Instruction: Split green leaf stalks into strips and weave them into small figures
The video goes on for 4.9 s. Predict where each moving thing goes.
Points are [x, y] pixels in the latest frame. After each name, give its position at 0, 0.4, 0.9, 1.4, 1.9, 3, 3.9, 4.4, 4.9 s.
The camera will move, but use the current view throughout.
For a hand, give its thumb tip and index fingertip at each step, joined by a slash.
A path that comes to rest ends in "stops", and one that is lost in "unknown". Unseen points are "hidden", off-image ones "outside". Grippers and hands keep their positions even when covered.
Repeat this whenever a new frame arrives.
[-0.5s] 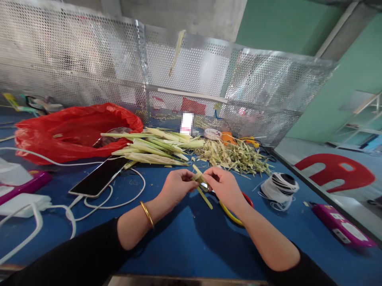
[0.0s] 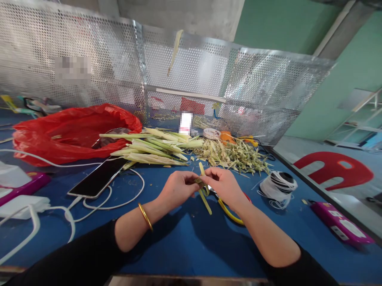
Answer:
partly woven green leaf strips: [201, 183] [208, 192] [208, 189] [197, 184] [189, 170] [193, 169] [192, 172] [190, 171] [196, 183]
left hand: [200, 186]/[203, 186] [203, 197]/[207, 199] [212, 195]/[207, 199] [205, 186]/[204, 195] [193, 166]/[194, 170] [200, 173]/[198, 178] [201, 174]/[192, 178] [196, 173]/[190, 178] [205, 176]/[200, 188]
right hand: [201, 177]/[207, 183] [209, 171]/[211, 177] [212, 164]/[213, 173] [202, 173]/[205, 179] [217, 162]/[215, 160] [192, 183]/[189, 196] [200, 178]/[201, 188] [206, 179]/[206, 188] [201, 172]/[201, 181]

